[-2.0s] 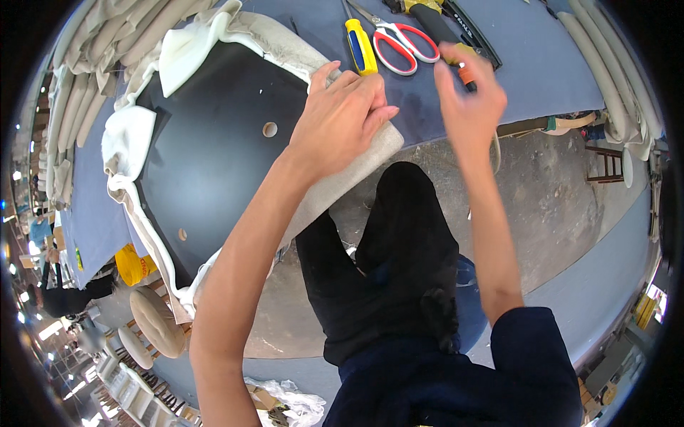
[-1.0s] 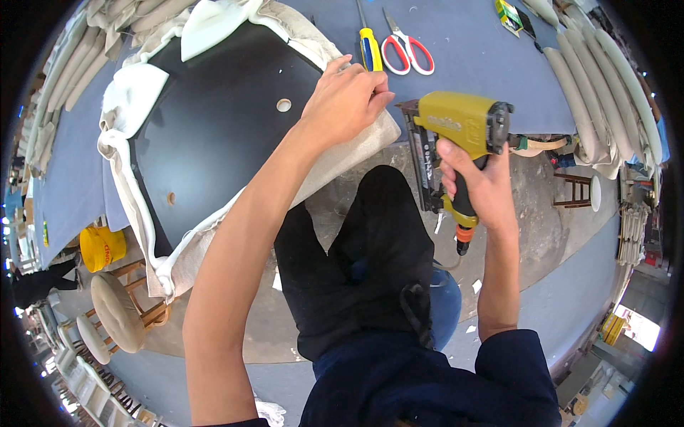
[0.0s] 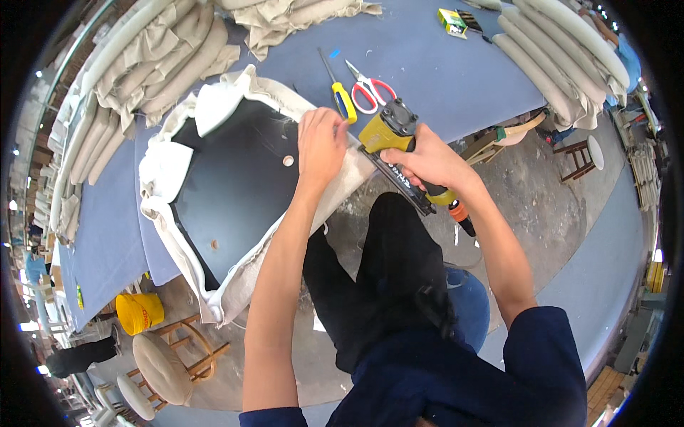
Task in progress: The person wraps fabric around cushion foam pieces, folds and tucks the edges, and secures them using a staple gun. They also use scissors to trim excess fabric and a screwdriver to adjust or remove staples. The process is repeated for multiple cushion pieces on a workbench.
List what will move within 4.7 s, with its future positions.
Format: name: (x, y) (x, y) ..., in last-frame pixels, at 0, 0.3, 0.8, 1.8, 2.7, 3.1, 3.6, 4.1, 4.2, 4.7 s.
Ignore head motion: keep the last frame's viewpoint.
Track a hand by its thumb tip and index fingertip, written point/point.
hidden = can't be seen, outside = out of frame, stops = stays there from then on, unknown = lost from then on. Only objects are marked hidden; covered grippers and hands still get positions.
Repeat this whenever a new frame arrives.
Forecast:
fabric-wrapped seat cushion with black backing: (244, 179) (227, 195) (196, 250) (196, 250) (237, 193) (243, 184) (246, 175) (254, 172) (254, 172) (236, 185)
yellow and black pneumatic staple gun: (404, 155) (448, 91) (433, 91) stops
long yellow-handled screwdriver: (338, 88) (338, 88) (337, 86) (466, 150) (403, 97) (478, 89) (419, 84) (400, 82) (403, 82) (394, 87)
left hand: (346, 124)/(340, 125) (345, 124)/(342, 116) (327, 121)/(326, 125) outside/(317, 422) (329, 151)/(315, 123) (333, 153)/(320, 123) (340, 167)/(329, 129) (372, 166)/(368, 158) (363, 166)/(362, 151) (199, 260)/(207, 252)
right hand: (389, 152)/(405, 158) (427, 88)/(437, 88) (341, 91)/(335, 76) (450, 103)/(442, 100) (390, 67)/(389, 60) (403, 69)/(397, 63) (371, 103)/(386, 92) (365, 112)/(380, 100) (366, 112)/(381, 100) (365, 115)/(378, 107)

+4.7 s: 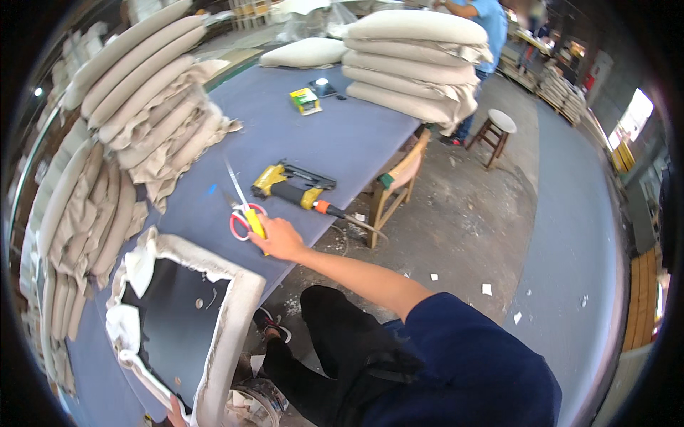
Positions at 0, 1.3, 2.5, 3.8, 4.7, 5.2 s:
fabric-wrapped seat cushion with black backing: (180, 326) (197, 342) (199, 345) (168, 314) (106, 266) (142, 265)
long yellow-handled screwdriver: (248, 209) (266, 195) (271, 199) (227, 248) (98, 202) (169, 129)
left hand: (173, 391)/(179, 384) (335, 399)/(310, 398) outside (131, 272)/(123, 260) unknown
right hand: (250, 235)/(260, 221) (265, 213)/(267, 200) (274, 218)/(277, 200) (217, 261)/(223, 269) (86, 226)/(96, 214) (156, 150)/(161, 158)

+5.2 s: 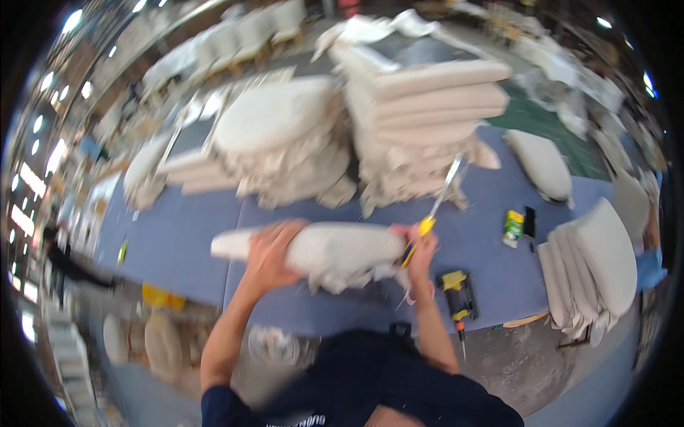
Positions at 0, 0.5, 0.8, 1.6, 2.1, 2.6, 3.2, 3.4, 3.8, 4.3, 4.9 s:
fabric-wrapped seat cushion with black backing: (321, 251) (313, 251) (312, 251) (317, 242) (322, 242) (334, 240) (317, 240) (321, 239) stops
long yellow-handled screwdriver: (430, 220) (404, 200) (427, 246) (408, 229) (432, 243) (469, 253) (382, 232) (398, 242) (383, 235) (371, 232) (366, 237)
left hand: (305, 267)/(302, 226) (317, 224)/(301, 188) (325, 203)/(316, 181) (345, 165)/(342, 154) (361, 175)/(347, 156) (368, 184)/(350, 158) (346, 184)/(332, 157) (351, 182)/(338, 155) (359, 185)/(346, 157) (351, 190)/(342, 163) (360, 195)/(352, 165)
right hand: (411, 229)/(408, 231) (386, 211)/(384, 213) (397, 260)/(403, 251) (423, 256)/(429, 234) (450, 278)/(455, 249) (486, 285)/(487, 249) (392, 253)/(393, 240) (410, 266)/(411, 255) (391, 257)/(379, 261) (380, 249)/(368, 261) (373, 256)/(359, 274)

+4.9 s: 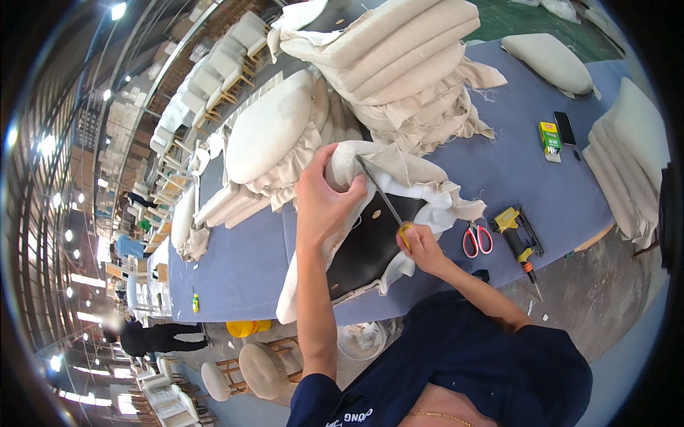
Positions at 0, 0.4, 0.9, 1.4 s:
left hand: (358, 178)/(341, 152) (362, 176)/(342, 151) (350, 167)/(354, 145) (350, 173)/(356, 150)
right hand: (406, 229)/(401, 250) (410, 234)/(406, 264) (415, 228)/(413, 250) (416, 231)/(417, 247)

